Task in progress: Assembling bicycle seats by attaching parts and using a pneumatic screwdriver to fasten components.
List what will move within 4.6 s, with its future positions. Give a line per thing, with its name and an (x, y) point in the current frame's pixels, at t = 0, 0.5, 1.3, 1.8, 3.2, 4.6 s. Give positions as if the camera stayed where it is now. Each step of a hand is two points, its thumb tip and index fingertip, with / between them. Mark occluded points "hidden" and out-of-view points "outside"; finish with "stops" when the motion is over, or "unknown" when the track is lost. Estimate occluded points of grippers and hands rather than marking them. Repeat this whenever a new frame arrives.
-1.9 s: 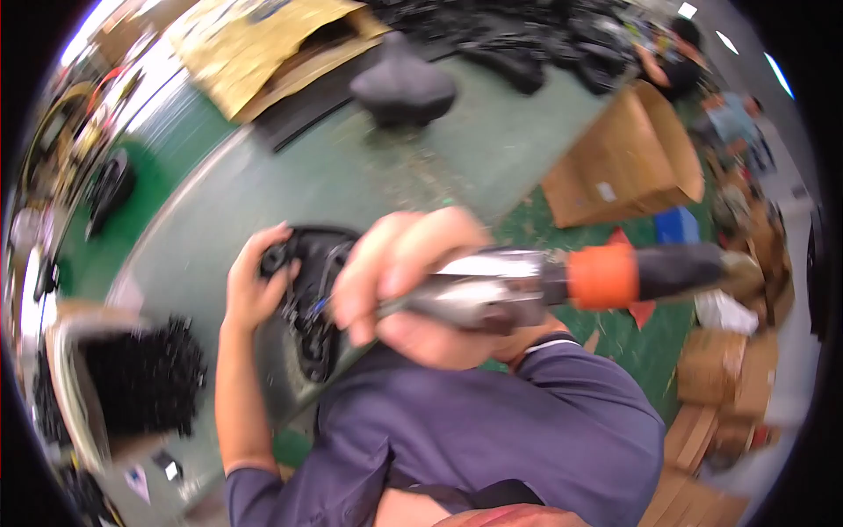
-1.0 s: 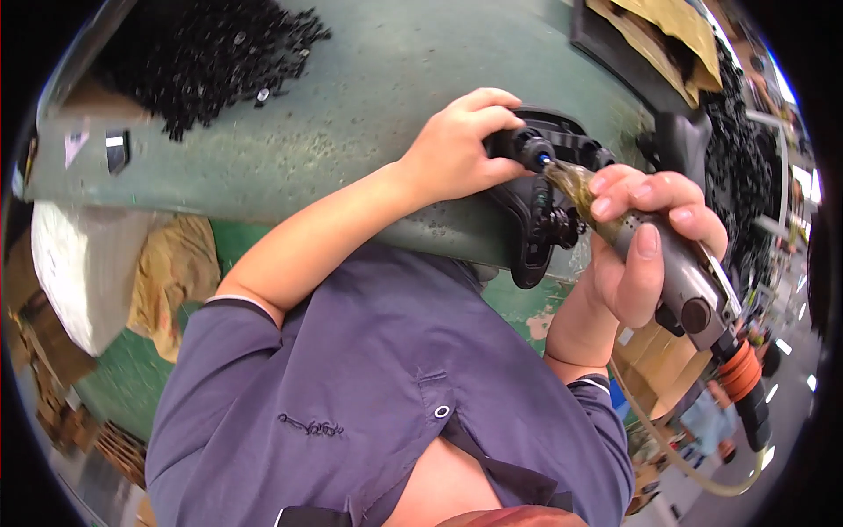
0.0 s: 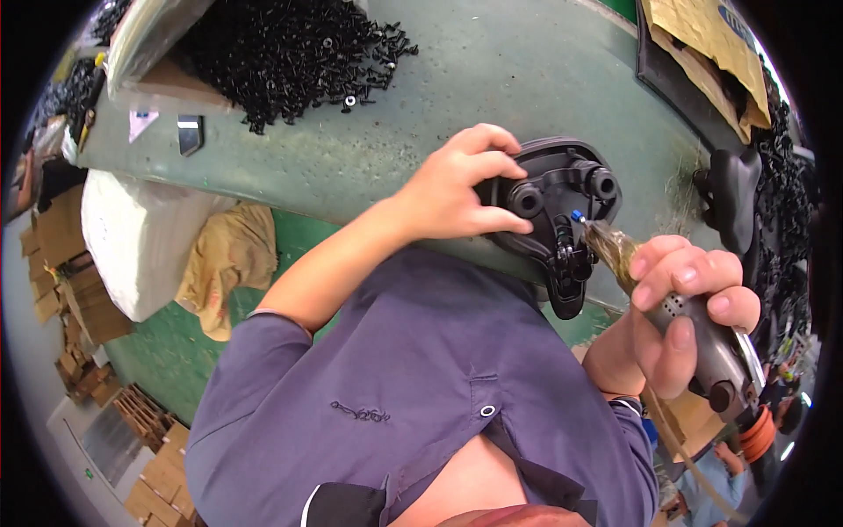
pneumatic screwdriver: (685, 329) (704, 351) (719, 386) (748, 321) (743, 301) (664, 191)
black bicycle saddle: (556, 211) (538, 202) (538, 202) (535, 220) (531, 181) outside
left hand: (515, 222)/(519, 176) (420, 49)/(409, 45) (589, 277)/(600, 271) (556, 187)/(584, 161) (550, 151)/(570, 124) (447, 210)/(468, 187)
right hand: (676, 325)/(729, 306) (690, 345)/(727, 324) (710, 403)/(747, 388) (702, 252)/(740, 241) (720, 253)/(739, 226) (614, 226)/(634, 193)

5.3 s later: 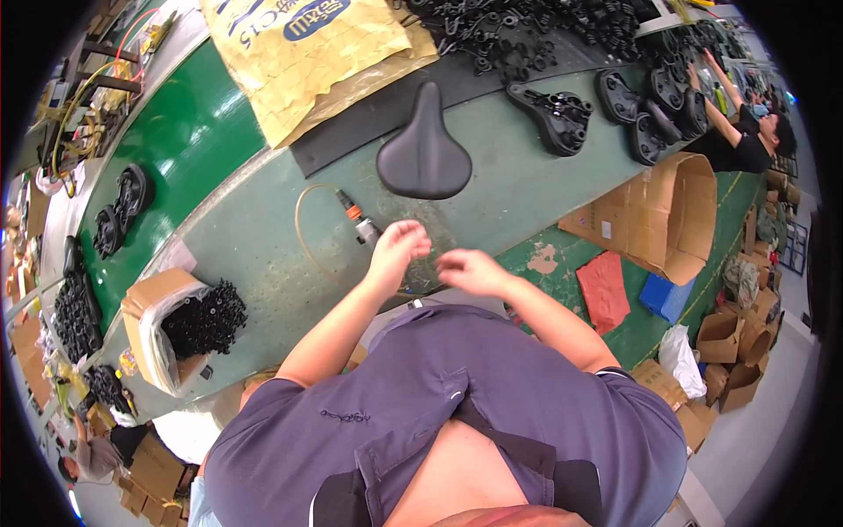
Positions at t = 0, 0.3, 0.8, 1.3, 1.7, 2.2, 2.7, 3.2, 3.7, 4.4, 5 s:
black bicycle saddle: (424, 153) (423, 155) (438, 152) (453, 180) (454, 182) (459, 183) (462, 182) (469, 186) (447, 192) (352, 221) (347, 269)
black bicycle saddle: (553, 119) (553, 119) (553, 119) (542, 123) (542, 123) (542, 123) (542, 123) (542, 123) (533, 123) (415, 184) (415, 182)
left hand: (417, 230)/(417, 225) (410, 185)/(414, 179) (430, 188)/(381, 172) (444, 226)/(446, 204) (471, 223)/(468, 209) (466, 218)/(467, 207) (436, 209)/(412, 193) (444, 220)/(413, 220) (429, 232)/(429, 230) (349, 263)/(355, 253) (525, 162)/(519, 163)
right hand: (442, 278)/(436, 267) (578, 168)/(577, 163) (584, 101)/(577, 104) (560, 105)/(563, 89) (474, 212)/(466, 189) (477, 218)/(468, 194) (470, 220)/(463, 196) (496, 198)/(483, 173) (566, 112)/(556, 108) (460, 181)/(440, 161) (669, 137)/(666, 145)

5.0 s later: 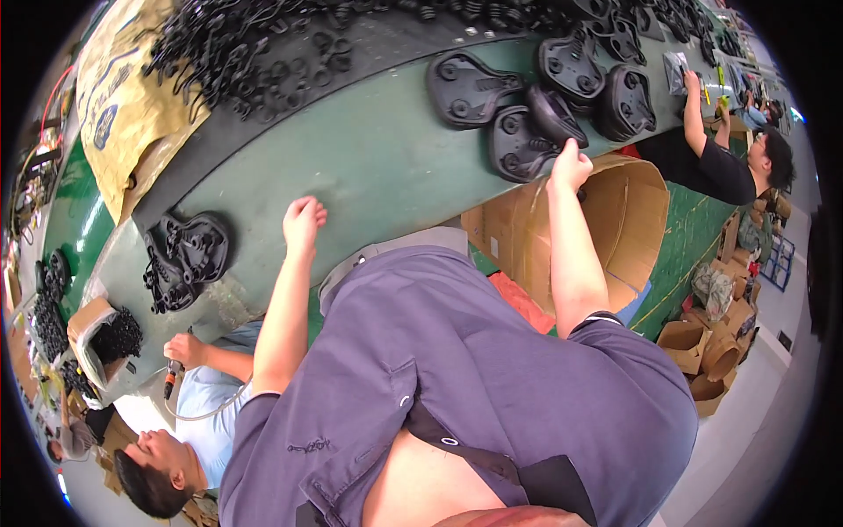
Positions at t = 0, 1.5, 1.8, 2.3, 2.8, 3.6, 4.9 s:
black bicycle saddle: (556, 119) (340, 207) (341, 207) (334, 210) (324, 202) (319, 195) (339, 181)
black bicycle saddle: (520, 144) (495, 131) (478, 128) stops
black saddle springs: hidden hidden hidden outside (362, 92) (325, 216) (348, 205)
left hand: (311, 200)/(312, 198) (306, 201)/(278, 198) (319, 190)/(308, 199) (322, 188)/(304, 189) (314, 147)/(302, 134) (319, 244)/(313, 235) (286, 186)/(289, 193)
right hand: (564, 138)/(565, 148) (510, 118)/(505, 104) (447, 68)/(449, 43) (411, 18)/(424, 4) (368, 108)/(368, 89) (346, 224)/(344, 219) (267, 73)/(272, 57)

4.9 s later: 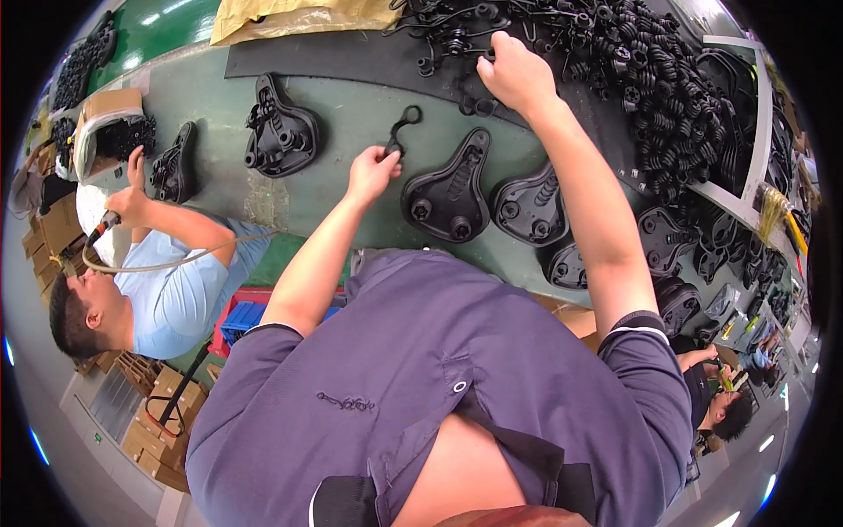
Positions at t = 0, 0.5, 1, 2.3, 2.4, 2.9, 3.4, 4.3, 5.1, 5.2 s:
black bicycle saddle: (448, 195) (448, 195) (448, 195) (452, 202) (452, 201) (452, 203) (453, 191) (355, 166) (260, 126) (260, 126)
black bicycle saddle: (531, 208) (531, 208) (531, 208) (531, 208) (531, 208) (531, 208) (531, 208) (521, 213) (456, 208) (456, 208)
yellow paper sack: (303, 16) (303, 16) (303, 16) (303, 16) (303, 16) (303, 16) (303, 16) (303, 16) (303, 16) outside
black metal saddle rail with clamp: (472, 50) (571, 182) (555, 201) (529, 184) (519, 177) (469, 177) (456, 180) (341, 157) hidden hidden
black plastic double-ring brace: (400, 132) (399, 171) (394, 172) (443, 227) (445, 225) (445, 219) hidden hidden hidden hidden
left hand: (399, 153)/(394, 159) (378, 153)/(403, 133) (391, 185)/(386, 156) (420, 232)/(431, 208) (419, 231)/(431, 209) (422, 227)/(433, 205) (447, 187)/(428, 162) (328, 179)/(323, 170) outside outside
right hand: (482, 59)/(497, 48) (593, 179)/(593, 184) (524, 227)/(531, 213) (517, 182)/(550, 168) (508, 181)/(511, 178) (465, 165)/(483, 174) (436, 196)/(476, 167) (540, 219)/(553, 209) outside outside

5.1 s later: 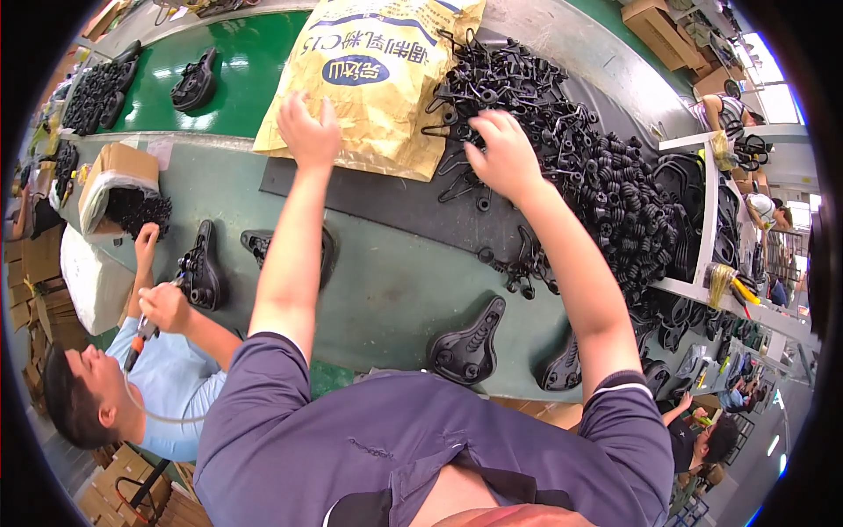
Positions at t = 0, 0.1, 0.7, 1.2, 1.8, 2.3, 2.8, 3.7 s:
yellow paper sack: (369, 82) (363, 83) (378, 90) (424, 103) (402, 87) (422, 93) (411, 74) (533, 21)
left hand: (325, 102)/(302, 91) (307, 80)/(276, 75) (342, 91)/(325, 91) (439, 179)/(432, 176) (424, 207)/(421, 204) (425, 205)/(423, 202) (424, 199)/(413, 194) (406, 124)/(380, 119)
right hand: (469, 146)/(473, 124) (430, 118)/(440, 93) (521, 114)/(512, 97) (604, 114)/(608, 105) outside (450, 4)/outside outside (632, 33)/(639, 25)

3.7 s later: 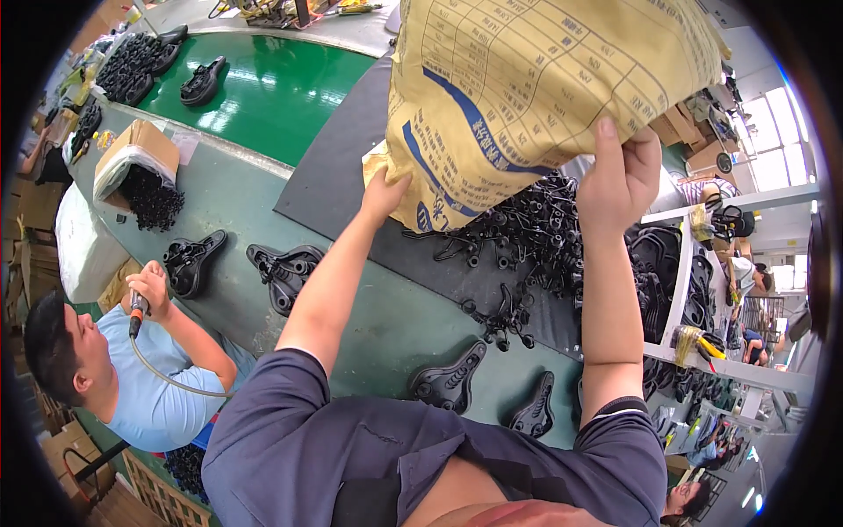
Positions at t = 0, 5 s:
left hand: (408, 176)/(384, 168) (445, 191)/(448, 175)

